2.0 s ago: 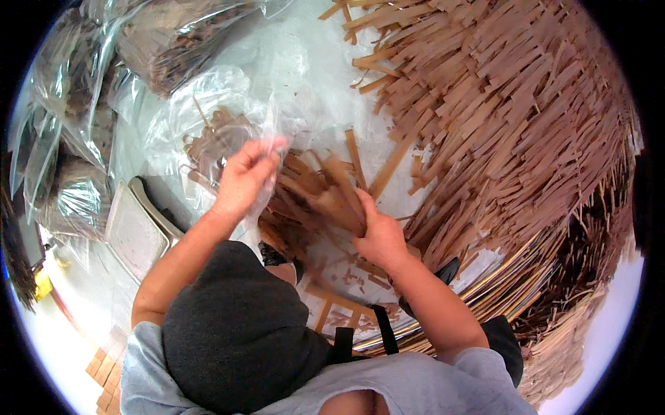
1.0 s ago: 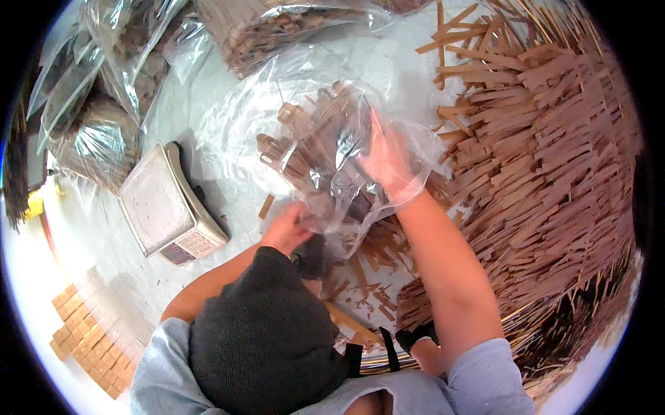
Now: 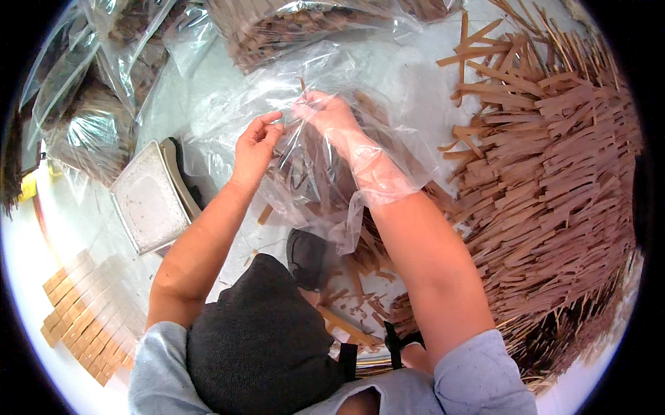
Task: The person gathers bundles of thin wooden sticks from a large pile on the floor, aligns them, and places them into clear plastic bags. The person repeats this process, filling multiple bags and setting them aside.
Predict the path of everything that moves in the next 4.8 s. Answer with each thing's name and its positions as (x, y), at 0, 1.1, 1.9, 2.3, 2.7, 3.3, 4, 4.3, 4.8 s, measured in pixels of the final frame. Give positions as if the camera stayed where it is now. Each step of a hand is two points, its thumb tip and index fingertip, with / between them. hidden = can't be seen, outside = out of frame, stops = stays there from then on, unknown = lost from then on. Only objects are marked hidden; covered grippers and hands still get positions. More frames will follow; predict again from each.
clear plastic bag of wooden strips: (317, 143) (353, 152) (365, 171) stops
bundle of brown wooden strips: hidden (462, 304) (462, 304) (462, 304) (462, 304) (440, 298) (432, 290) (437, 288) (432, 282)
single wooden strip: hidden hidden (422, 231) (435, 266) (444, 296) (444, 296) hidden hidden hidden
left hand: (282, 127)/(283, 117) (313, 126)/(312, 99) (351, 201)/(363, 183) (389, 246)/(410, 243) (417, 256)/(430, 253) (434, 267)/(425, 273) (427, 260)/(412, 261) (440, 276)/(427, 275) (419, 292)/(416, 276)
right hand: (295, 109)/(297, 106) (424, 226)/(430, 215) (427, 268)/(432, 259) (395, 321)/(394, 318) (463, 312)/(454, 315) (414, 297)/(442, 288) (440, 285)/(451, 285) (409, 289)/(443, 280) (406, 286)/(441, 284)

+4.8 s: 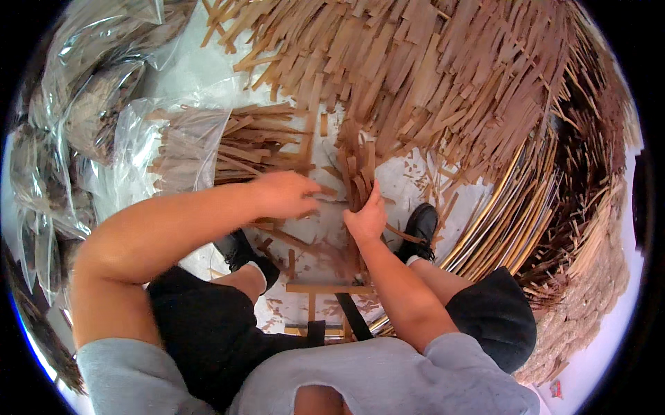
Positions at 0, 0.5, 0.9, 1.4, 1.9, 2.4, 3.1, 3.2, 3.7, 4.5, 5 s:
clear plastic bag of wooden strips: (171, 156) (166, 164) (136, 170) (184, 158) (197, 164) (167, 169) (164, 165) (154, 157) stops
bundle of brown wooden strips: (359, 187) (350, 196) (251, 170) (212, 160) hidden hidden hidden hidden hidden hidden hidden
few loose wooden strips: hidden hidden hidden hidden hidden (298, 158) (331, 170) (262, 176) hidden hidden hidden
left hand: (316, 204)/(312, 193) (212, 185)/(204, 158) (191, 187)/(186, 153) (142, 154)/(133, 143) (142, 158)/(152, 155) (123, 172)/(125, 170) (192, 193)/(184, 169) (172, 183)/(167, 164) (166, 184)/(164, 166) (170, 245)/(173, 230) (189, 224)/(191, 210)
right hand: (349, 210)/(381, 181) (346, 216)/(367, 176) (247, 183)/(230, 148) (239, 162)/(240, 126) (293, 148)/(305, 147) (304, 123)/(322, 115) (326, 185)/(330, 181) (280, 186)/(281, 183) (372, 85)/(381, 81) (478, 14)/(488, 5) (479, 18)/(485, 11)

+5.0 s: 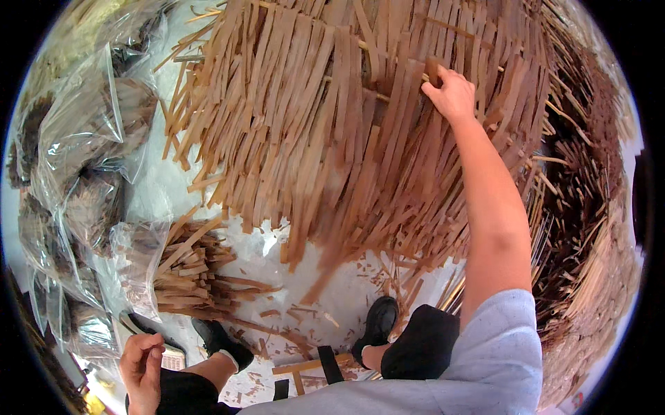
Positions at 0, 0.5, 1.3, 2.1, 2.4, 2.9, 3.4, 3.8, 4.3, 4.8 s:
long bamboo pole: (393, 58) (397, 109) (370, 231) (356, 263) (341, 299) (366, 268) (432, 309) (461, 325) (475, 314) hidden
thick bundle of folded wooden strips: (374, 130) (374, 153) (352, 234) (340, 246) (334, 282) (305, 267) (307, 264) (301, 266) (298, 272) (316, 262)
left hand: (157, 352)/(157, 341) (57, 258)/(57, 236) (133, 222)/(146, 228) (237, 228)/(267, 224) (218, 269)/(271, 244) (261, 237)/(254, 230) (375, 290)/(378, 283) (366, 282)/(366, 276) (359, 285)/(359, 272) (272, 252)/(251, 236)
right hand: (428, 84)/(438, 71) (513, 173)/(531, 145) (559, 258)/(549, 251) (447, 270)/(423, 252) (458, 297)/(403, 291) (390, 286)/(398, 270) (426, 317)/(434, 311) (483, 339)/(490, 338) (522, 398)/(524, 396) (453, 353)/(457, 346)

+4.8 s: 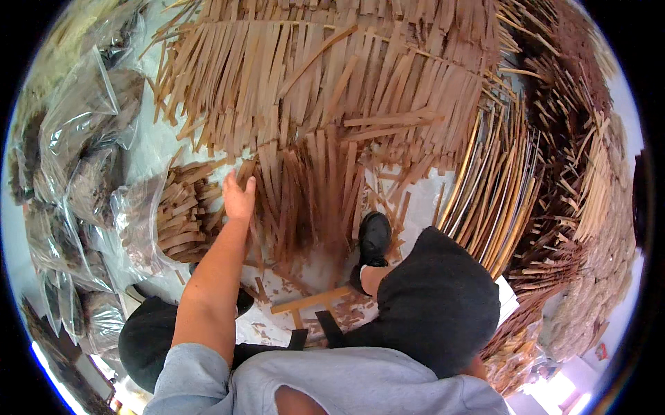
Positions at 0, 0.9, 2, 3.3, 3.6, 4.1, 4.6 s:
thick bundle of folded wooden strips: (306, 197) (293, 206) (307, 200) (289, 204) (275, 182) (295, 104) (302, 53)
left hand: (257, 179)/(238, 170) (274, 195)/(272, 199) (283, 195)/(285, 198) (167, 213)/(161, 193) (170, 230)/(169, 222) (162, 223)/(168, 219) (164, 225)/(150, 212)
right hand: (460, 273)/(464, 269) (287, 201)/(313, 167) (297, 187)/(329, 161) (292, 220)/(302, 185) (279, 207)/(280, 166) (294, 151)/(291, 112) (269, 111)/(302, 34)

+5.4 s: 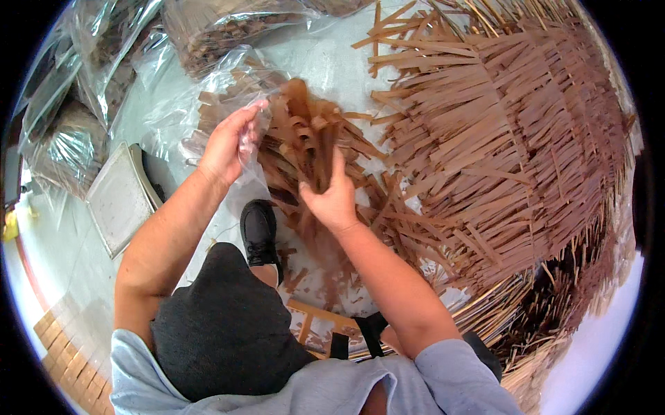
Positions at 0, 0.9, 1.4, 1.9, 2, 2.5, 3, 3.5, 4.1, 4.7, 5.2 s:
clear plastic bag of wooden strips: (220, 114) (240, 123) (260, 130) (255, 132) (254, 132) (251, 128) (242, 122) (232, 119) (242, 128) (251, 140) (241, 117)
thick bundle of folded wooden strips: (314, 156) (282, 152) hidden hidden hidden hidden hidden hidden hidden hidden hidden
small bundle of wooden strips: (400, 220) (400, 220) (400, 220) (365, 226) (366, 224) (412, 225) (328, 174) (329, 140) (319, 135) hidden hidden
thin wooden strip: hidden hidden hidden hidden hidden hidden hidden hidden hidden (399, 169) (315, 174)
left hand: (252, 108)/(264, 103) (252, 151)/(259, 141) (267, 168)/(274, 162) (266, 169)/(271, 163) (265, 169)/(270, 163) (265, 162)/(272, 155) (272, 161)/(287, 146) (285, 158)/(298, 133) (258, 134)/(260, 113) (210, 115)/(202, 97) (270, 160)/(273, 147)
right hand: (307, 185)/(338, 144) (281, 203)/(285, 170) (330, 189)/(348, 173) (338, 248)/(380, 219) (341, 247)/(377, 216) (403, 250)/(428, 222) (338, 197)/(339, 152) (339, 160)/(339, 117) (313, 146)/(327, 115) (412, 188)/(411, 184) (340, 203)/(348, 183)

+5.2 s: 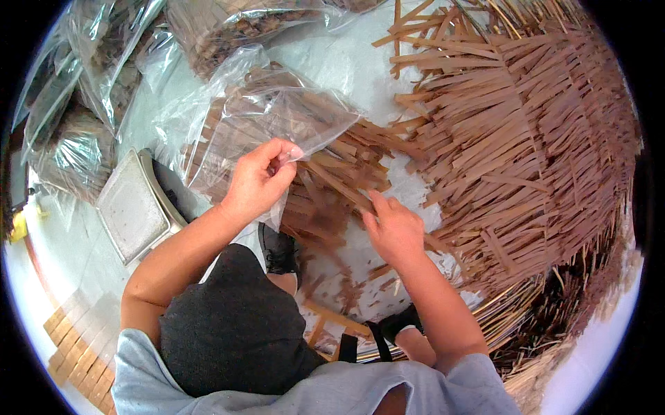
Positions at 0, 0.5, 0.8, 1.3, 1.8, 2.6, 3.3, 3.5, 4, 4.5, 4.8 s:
clear plastic bag of wooden strips: (260, 127) (267, 125) (261, 136) (270, 153) (246, 152) (266, 151) (283, 135) (280, 136) (282, 132) (274, 140) (255, 145)
handful of wooden strips: hidden hidden hidden hidden hidden (393, 247) (423, 259) (494, 221) (507, 244) (492, 247) (366, 180)
left hand: (292, 173)/(295, 159) (297, 169)/(304, 156) (318, 185)/(326, 166) (212, 133)/(206, 130) (199, 133)/(185, 120) (241, 151)/(247, 127) (278, 180)/(289, 174) (274, 179)/(282, 174) (272, 178)/(281, 174) (295, 180)/(296, 156) (298, 166)/(298, 153)
right hand: (363, 214)/(371, 193) (410, 158)/(411, 145) (339, 142)/(337, 129) (357, 127)/(362, 121) (339, 123)/(345, 116) (465, 256)/(470, 257) (426, 265)/(434, 264) (489, 218)/(493, 222) (508, 240)/(507, 243) (484, 241)/(487, 239) (385, 210)/(390, 193)

